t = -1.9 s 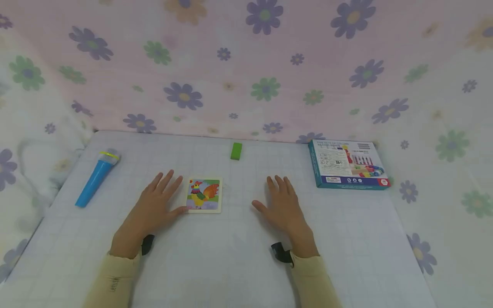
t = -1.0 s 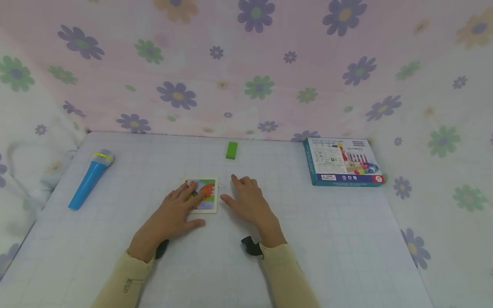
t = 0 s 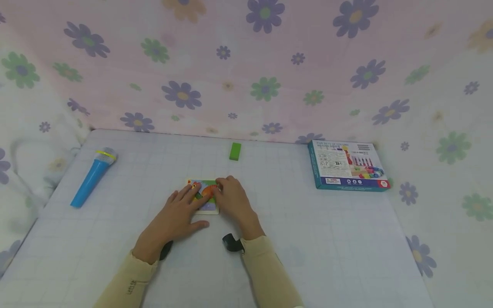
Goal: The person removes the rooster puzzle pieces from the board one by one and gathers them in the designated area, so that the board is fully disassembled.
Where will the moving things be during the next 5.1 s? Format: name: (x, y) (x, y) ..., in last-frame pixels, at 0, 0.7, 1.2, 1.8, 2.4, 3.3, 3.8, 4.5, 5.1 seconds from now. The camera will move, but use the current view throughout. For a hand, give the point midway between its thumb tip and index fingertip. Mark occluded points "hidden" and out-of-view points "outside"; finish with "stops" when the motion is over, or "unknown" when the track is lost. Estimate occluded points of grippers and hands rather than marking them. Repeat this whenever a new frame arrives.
green and red puzzle piece (rooster tail tip): (212, 186) (213, 185) (213, 185) (212, 185) (213, 184) (212, 183) (213, 183) (235, 181) (263, 179)
right hand: (219, 185) (221, 184) (221, 183) (220, 186) (222, 183) (218, 183) (217, 183) (242, 180) (272, 180)

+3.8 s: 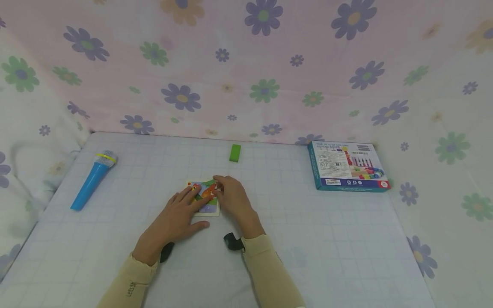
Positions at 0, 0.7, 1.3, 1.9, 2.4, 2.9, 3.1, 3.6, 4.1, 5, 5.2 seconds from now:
green and red puzzle piece (rooster tail tip): (213, 185) (235, 182) (263, 181) (286, 182) stops
right hand: (217, 185) (242, 182) (272, 181) (295, 182) (296, 183) (295, 183) (295, 183) (289, 180) (229, 182) (213, 192) (213, 190)

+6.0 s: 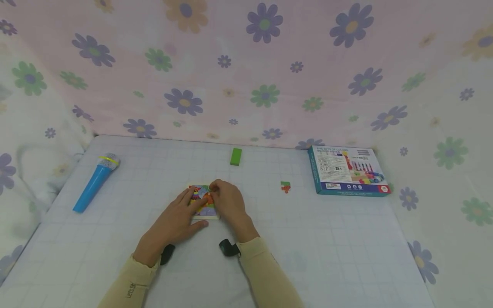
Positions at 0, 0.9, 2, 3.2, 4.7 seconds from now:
light blue and green puzzle piece: (204, 190) (204, 190) (208, 189) (266, 184) (270, 186)
right hand: (214, 191) (214, 190) (218, 188) (277, 186) (283, 188)

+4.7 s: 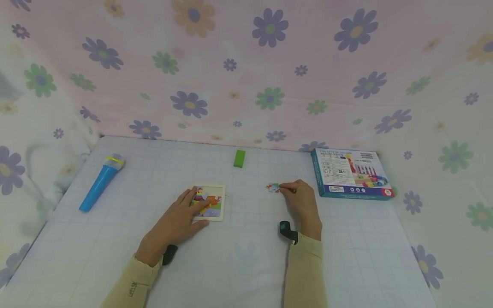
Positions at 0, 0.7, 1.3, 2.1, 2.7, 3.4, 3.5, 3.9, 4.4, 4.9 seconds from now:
right hand: (286, 189) (286, 189) (278, 185) (211, 191) (206, 193) stops

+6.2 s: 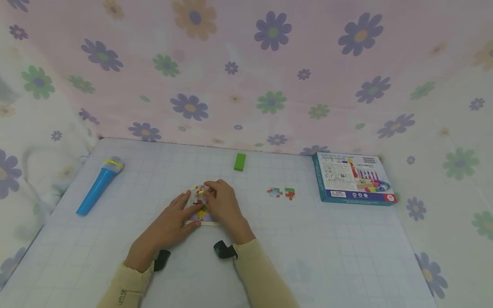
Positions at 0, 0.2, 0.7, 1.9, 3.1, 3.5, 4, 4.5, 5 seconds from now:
rooster head puzzle piece: (201, 192) (209, 188) (222, 188) (261, 190) stops
right hand: (208, 188) (215, 187) (229, 186) (270, 190) (267, 192) (267, 192) (268, 192) (258, 189) (224, 206)

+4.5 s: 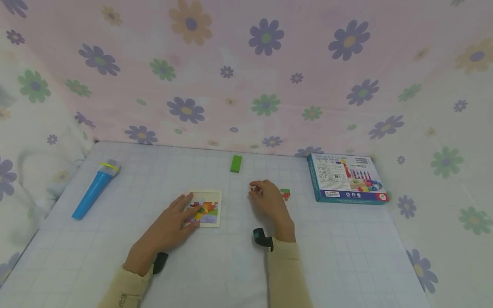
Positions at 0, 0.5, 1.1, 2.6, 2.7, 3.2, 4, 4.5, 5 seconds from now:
left hand: (203, 216) (207, 217) (210, 223) stops
right hand: (254, 190) (221, 207) (220, 209) (218, 202) (217, 203) (217, 206) (216, 207) (216, 208) (221, 204)

